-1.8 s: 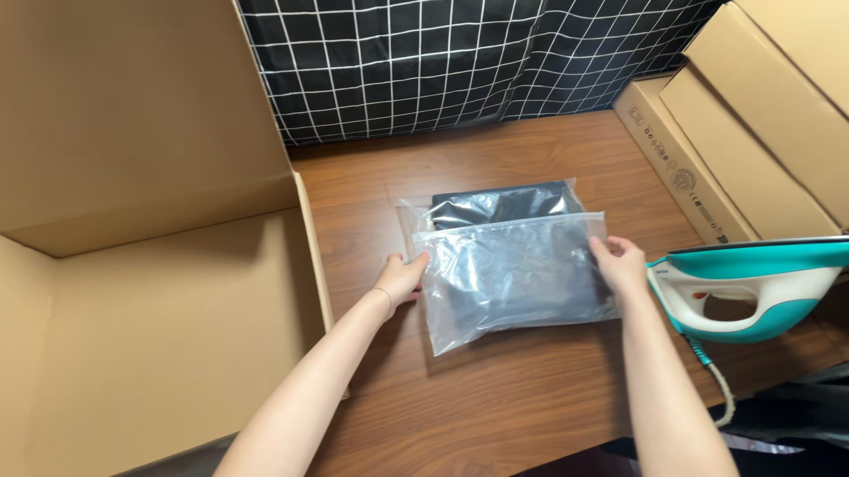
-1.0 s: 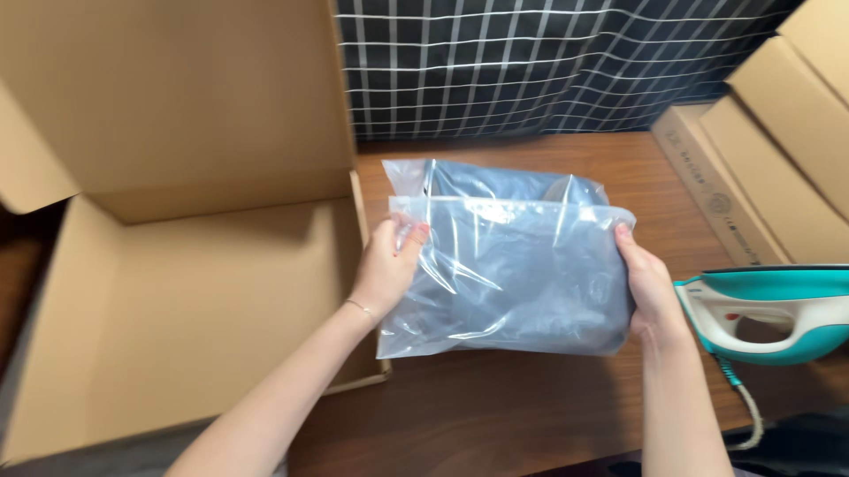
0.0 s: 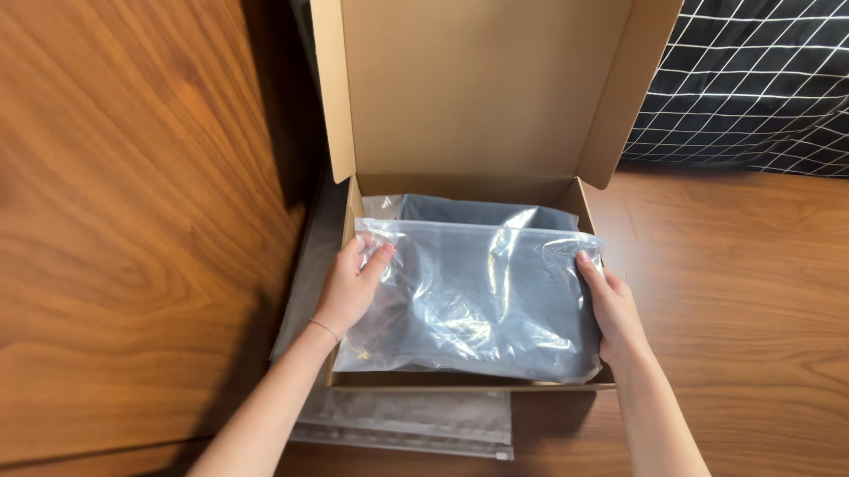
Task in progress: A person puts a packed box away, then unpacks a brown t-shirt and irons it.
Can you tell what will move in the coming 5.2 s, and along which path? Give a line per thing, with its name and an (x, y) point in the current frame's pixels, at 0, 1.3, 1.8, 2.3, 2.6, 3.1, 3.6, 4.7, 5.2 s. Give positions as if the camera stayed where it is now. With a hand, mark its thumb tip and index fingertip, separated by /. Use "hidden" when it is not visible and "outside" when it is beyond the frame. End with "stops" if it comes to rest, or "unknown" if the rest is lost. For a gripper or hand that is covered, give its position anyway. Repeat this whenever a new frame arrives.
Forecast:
clear zip bags with dark folded clothes: (471, 291) (468, 273) (468, 273) (468, 273) (468, 273) hidden hidden hidden hidden
cardboard mailer box: (471, 192) (471, 192) (475, 188) (467, 199) (482, 265) (474, 305) (476, 309) (500, 272) (506, 225)
left hand: (383, 249)/(377, 253) (347, 150)/(311, 117) (337, 122)/(334, 127) (323, 199)/(342, 173) (318, 230)/(317, 224) (334, 282)/(323, 256) (310, 308)/(321, 284) (120, 230)/(264, 180) (267, 186)/(289, 196)
right hand: (573, 251)/(567, 276) (615, 172)/(627, 163) (614, 137)/(617, 125) (629, 204)/(607, 183) (673, 249)/(673, 240) (614, 294)/(604, 282) (635, 303)/(609, 296) (764, 190)/(681, 243) (791, 105)/(664, 135)

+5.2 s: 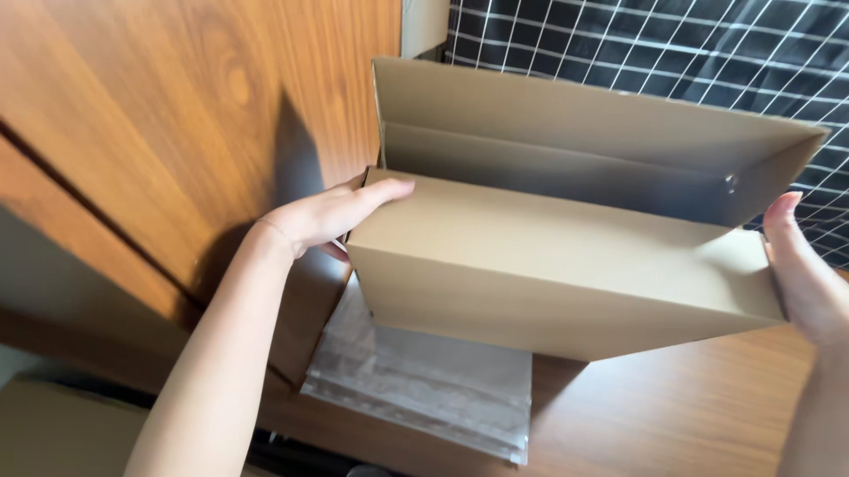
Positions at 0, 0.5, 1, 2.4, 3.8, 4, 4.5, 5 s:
cardboard mailer box: (564, 238) (549, 232) (548, 227) (549, 230) (538, 266) (537, 272) (542, 298) (524, 411)
left hand: (408, 184)/(401, 199) (401, 167)/(396, 177) (397, 128)/(396, 159) (368, 121)/(395, 110) (360, 184)/(359, 150) (359, 186)/(364, 155) (337, 229)/(358, 240) (343, 345)/(380, 365)
right hand: (790, 195)/(693, 209) (728, 201)/(704, 167) (716, 189)/(699, 157) (750, 214)/(708, 186) (724, 227)/(707, 179) (724, 231)/(700, 185) (724, 270)/(706, 284) (659, 348)/(614, 358)

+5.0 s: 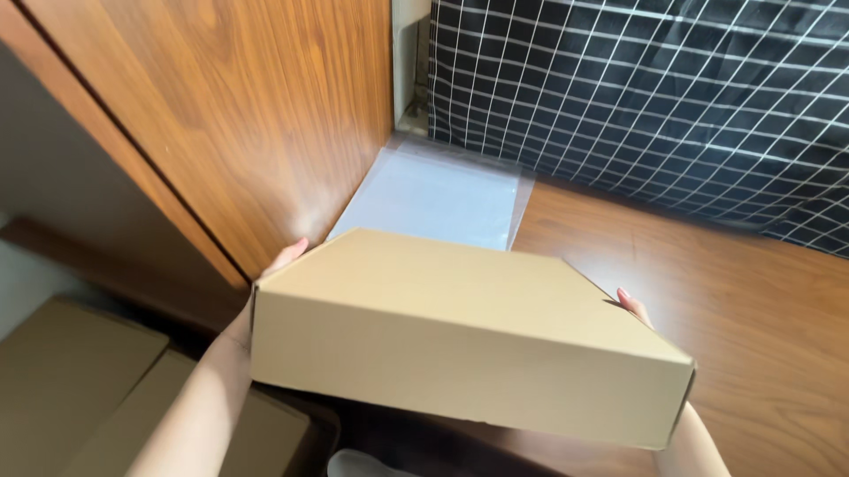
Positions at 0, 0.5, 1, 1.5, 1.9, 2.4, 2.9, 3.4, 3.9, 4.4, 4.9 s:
cardboard mailer box: (471, 331) (537, 361) (674, 423) (700, 405) (697, 408) (697, 423) (543, 468) outside outside outside outside
left hand: (304, 243)/(338, 268) (393, 318)/(399, 318) (515, 355)/(522, 358) (566, 371)/(556, 339) (571, 386)/(553, 350) (550, 418)/(522, 368) outside/(351, 462) outside outside outside outside
right hand: (615, 295)/(574, 305) (700, 363)/(659, 364) outside outside outside outside outside outside (347, 471)/(334, 441) (270, 382)/(264, 381) (288, 383)/(282, 385)

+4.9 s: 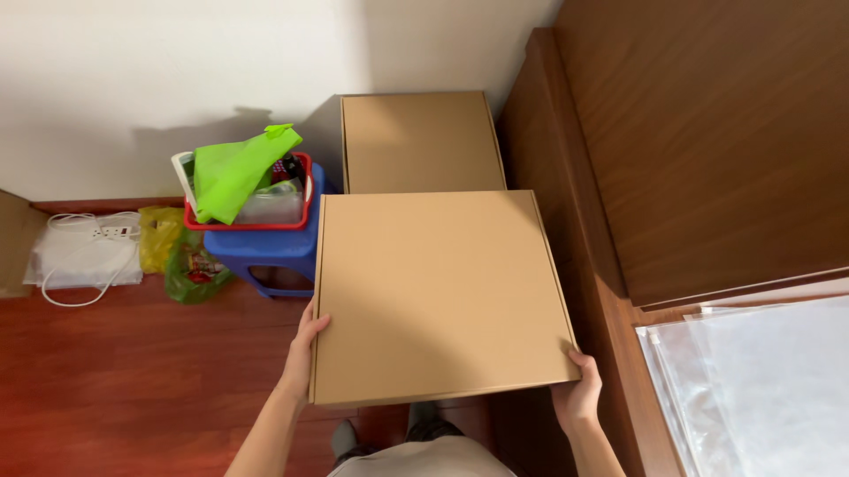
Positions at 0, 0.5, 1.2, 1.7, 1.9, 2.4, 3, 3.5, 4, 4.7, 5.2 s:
cardboard mailer box: (440, 294) (436, 304) (412, 322) stops
left hand: (324, 320)/(324, 295) (330, 336)/(325, 315) (329, 265)/(326, 259) (480, 396)/(492, 379) outside outside unknown
right hand: (567, 357)/(554, 344) (557, 347)/(554, 347) (593, 469)/(584, 442) outside outside outside unknown

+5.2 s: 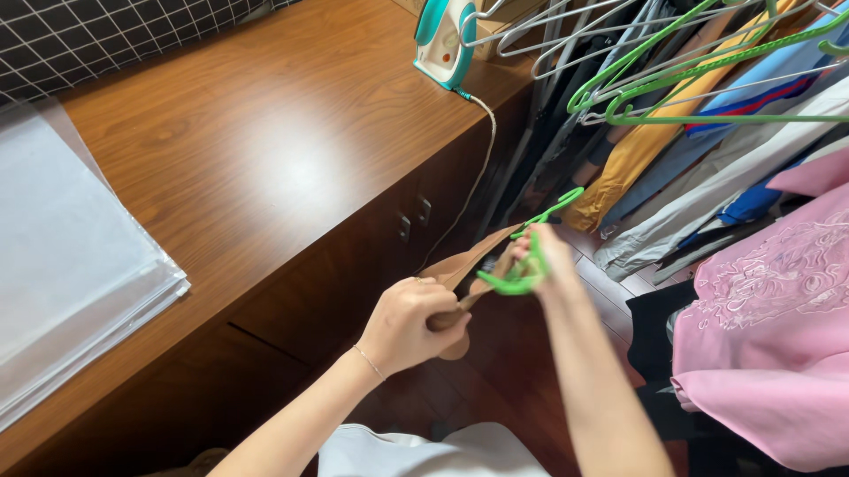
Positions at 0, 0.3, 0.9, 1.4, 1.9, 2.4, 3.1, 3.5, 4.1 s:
brown t-shirt: (454, 298) (417, 323) (385, 308) (403, 303) (410, 334) (429, 296) (434, 314) (414, 272) (378, 200)
green plastic hanger: (531, 245) (668, 300) outside outside outside outside hidden hidden hidden
left hand: (462, 319)/(434, 326) (411, 275)/(375, 291) (422, 223)/(375, 245) (407, 235)/(362, 262) (433, 244)/(390, 270) (447, 224)/(428, 259) (426, 272)/(418, 263) (410, 378)/(324, 315) (212, 257)/(226, 266)
right hand: (525, 227)/(522, 237) (655, 247)/(669, 268) outside (847, 138)/(826, 157) outside (773, 266)/(798, 254) (445, 238)/(434, 236) (434, 144)/(429, 146) (422, 40)/(421, 33)

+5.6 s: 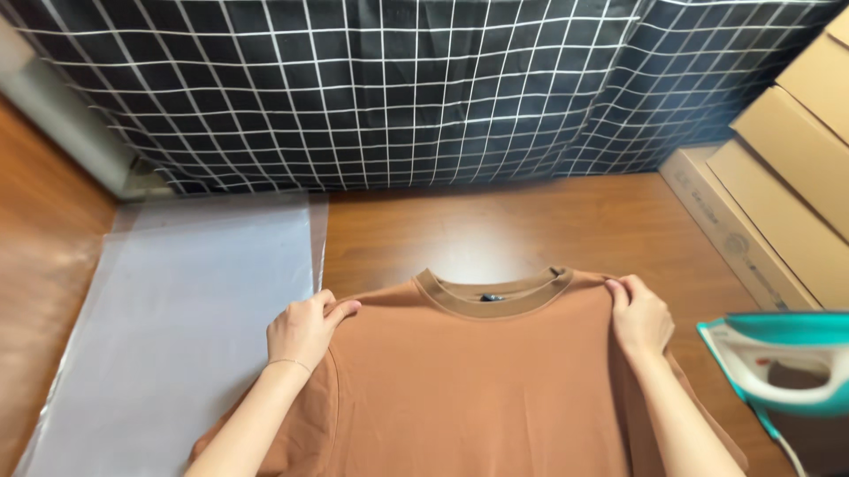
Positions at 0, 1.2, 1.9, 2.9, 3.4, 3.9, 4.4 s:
brown t-shirt: (478, 391) (470, 283) (484, 322) (484, 370) (498, 380) (505, 386) (504, 394)
left hand: (355, 306)/(330, 325) (364, 208)/(342, 211) (400, 356)/(377, 318) outside outside outside outside
right hand: (609, 283)/(610, 290) (542, 183)/(554, 191) (582, 326)/(594, 308) (618, 456)/(619, 430) outside (649, 476)/outside outside

